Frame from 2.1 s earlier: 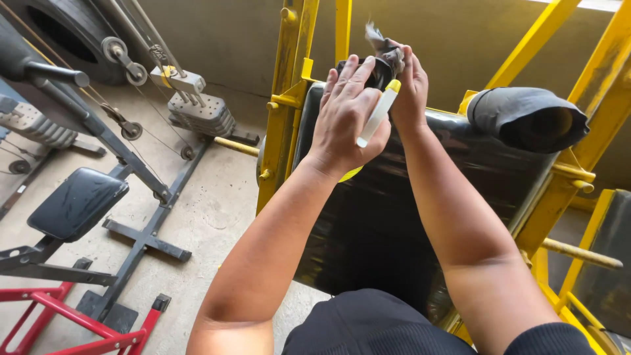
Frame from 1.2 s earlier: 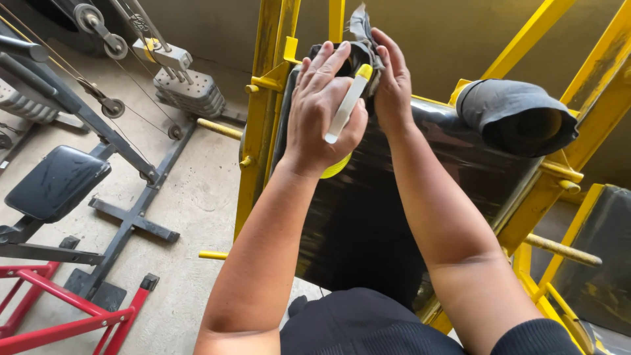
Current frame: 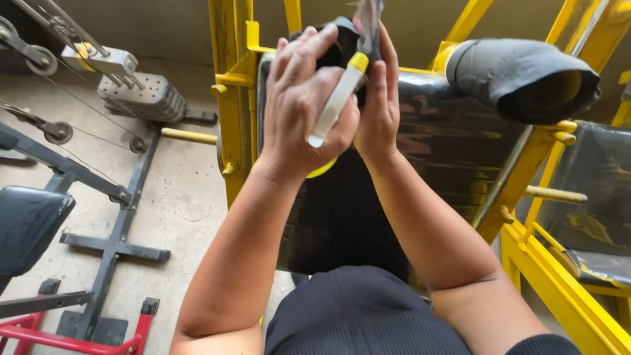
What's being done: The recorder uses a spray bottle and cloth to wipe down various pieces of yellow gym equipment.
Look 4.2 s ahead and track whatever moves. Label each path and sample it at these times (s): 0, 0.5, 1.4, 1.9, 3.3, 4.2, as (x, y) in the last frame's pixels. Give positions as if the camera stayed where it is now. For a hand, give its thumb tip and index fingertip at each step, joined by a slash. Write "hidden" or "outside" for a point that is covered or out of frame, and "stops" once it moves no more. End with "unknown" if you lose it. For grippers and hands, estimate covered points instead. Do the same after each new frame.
dark gray cleaning cloth: (368, 30) (334, 23) (317, 25) (316, 14) (357, 7) (333, 23)
right hand: (381, 60)/(371, 24) outside outside/(315, 13) outside/(319, 8) (382, 27)/(367, 4) outside

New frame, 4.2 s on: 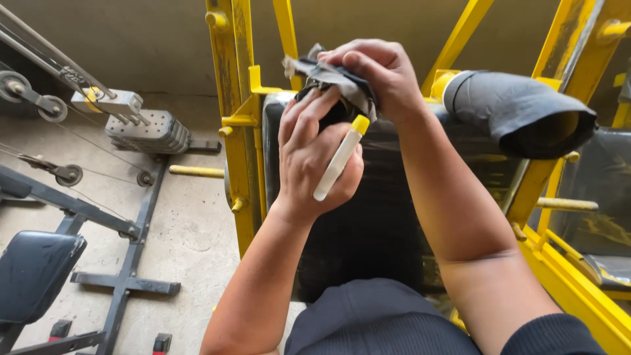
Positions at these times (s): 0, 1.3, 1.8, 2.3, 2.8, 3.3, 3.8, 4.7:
yellow spray bottle with white trigger head: (332, 176) (330, 174) (336, 169) (337, 165) (305, 178) (252, 194) (239, 190) (329, 207)
dark gray cleaning cloth: (335, 77) (308, 86) (361, 55) (374, 57) (357, 129) (348, 142) (333, 71) (482, 90)
left hand: (352, 144)/(354, 128) (351, 142)/(352, 128) (353, 143)/(355, 126) (348, 142)/(351, 121) (311, 150)/(317, 133) (257, 161)/(254, 147) (244, 160)/(241, 147) (354, 185)/(354, 173)
right hand: (354, 49)/(336, 53) (299, 85)/(305, 88) (375, 64)/(361, 66) (373, 91)/(362, 71) (375, 104)/(350, 95) (336, 176)/(368, 115) (297, 111)/(290, 78) (526, 105)/(502, 76)

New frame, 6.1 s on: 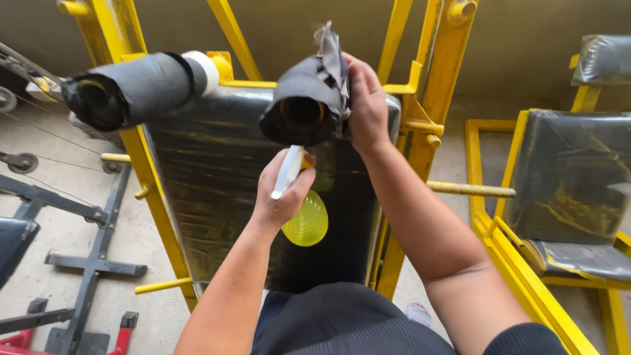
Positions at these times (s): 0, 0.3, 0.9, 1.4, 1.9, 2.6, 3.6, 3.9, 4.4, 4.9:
yellow spray bottle with white trigger head: (300, 200) (325, 206) (309, 203) (285, 219) (243, 243) (172, 252) (203, 258) (243, 247) (286, 227) (310, 211)
dark gray cleaning cloth: (335, 74) (380, 125) (315, 74) (282, 94) (278, 93) (331, 128) (324, 224) (359, 151) (394, 94) (348, 90)
left hand: (310, 170)/(309, 159) (342, 168)/(338, 163) (324, 173)/(316, 156) (297, 190)/(289, 174) (256, 214)/(250, 201) (185, 225)/(182, 211) (222, 236)/(224, 224) (264, 224)/(265, 213) (306, 205)/(305, 194) (330, 186)/(328, 176)
right hand: (356, 67)/(339, 56) (402, 113)/(376, 94) (329, 63)/(314, 55) (250, 81)/(255, 93) (253, 92)/(262, 96) (353, 119)/(339, 98) (313, 234)/(310, 213) (338, 166)/(347, 140) (342, 107)/(352, 100) (349, 91)/(349, 87)

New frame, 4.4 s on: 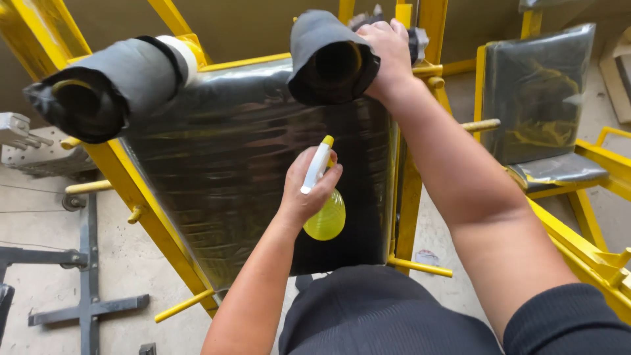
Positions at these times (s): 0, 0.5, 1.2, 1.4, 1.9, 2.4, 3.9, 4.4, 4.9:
yellow spray bottle with white trigger head: (322, 197) (344, 174) (343, 190) (350, 204) (354, 223) (358, 228) (311, 245) (291, 255) (276, 259)
dark gray cleaning cloth: (394, 35) (342, 43) (381, 147) (387, 159) (382, 109) (388, 147) (379, 211) (349, 119) (376, 171)
left hand: (337, 170)/(332, 159) (359, 143)/(353, 133) (355, 161)/(351, 154) (362, 174)/(358, 165) (369, 195)/(364, 186) (376, 194)/(369, 192) (333, 220)/(330, 213) (310, 232)/(308, 225) (297, 237)/(297, 230)
right hand: (341, 62)/(350, 52) (345, 42)/(341, 40) (373, 176)/(366, 154) (375, 184)/(367, 165) (381, 124)/(391, 95) (382, 167)/(395, 138) (367, 228)/(377, 207) (327, 141)/(340, 113) (348, 194)/(363, 173)

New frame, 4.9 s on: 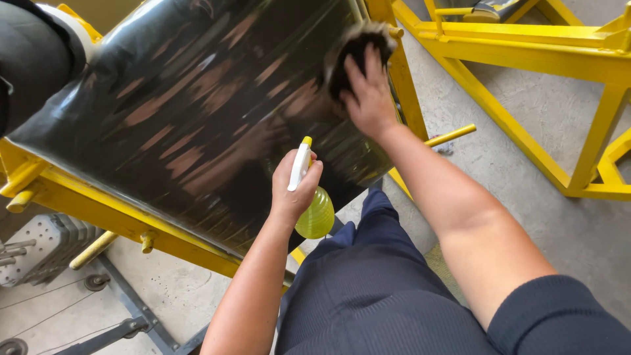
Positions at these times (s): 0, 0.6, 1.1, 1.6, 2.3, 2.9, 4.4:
yellow spray bottle with white trigger head: (311, 197) (326, 198) (376, 192) (405, 183) (385, 193) (381, 210) (312, 320)
dark gray cleaning cloth: (357, 59) (358, 135) (394, 123) (424, 140) (418, 139) (311, 49) (266, 253)
left hand: (318, 164)/(314, 159) (334, 165)/(329, 160) (386, 161)/(379, 156) (415, 152)/(408, 148) (388, 163)/(380, 160) (375, 181)/(368, 180) (297, 292)/(291, 290)
right hand: (342, 102)/(345, 68) (347, 166)/(347, 140) (390, 141)/(403, 113) (418, 155)/(410, 140) (420, 165)/(413, 143) (311, 54)/(305, 37) (281, 271)/(267, 274)

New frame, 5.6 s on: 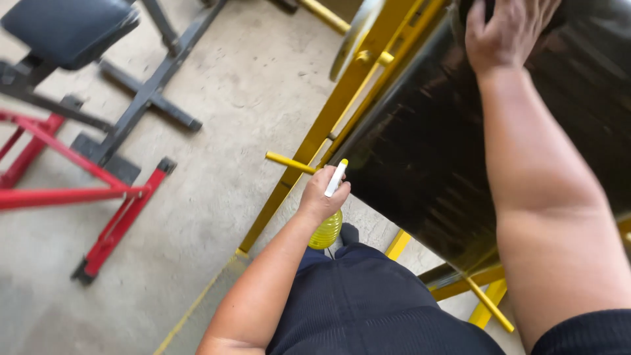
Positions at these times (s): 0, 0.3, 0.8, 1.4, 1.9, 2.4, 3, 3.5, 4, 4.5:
yellow spray bottle with white trigger head: (327, 212) (338, 241) (324, 305) (213, 345) outside outside outside outside outside outside
dark gray cleaning cloth: (508, 10) (382, 150) (341, 171) (224, 251) outside outside outside outside outside outside
left hand: (345, 184)/(340, 177) (348, 210)/(343, 205) (315, 276)/(306, 272) (186, 326)/(183, 321) outside outside outside outside outside outside
right hand: (477, 11)/outside (372, 171)/(361, 153) (337, 192)/(322, 182) (219, 250)/(208, 236) outside outside outside outside outside outside

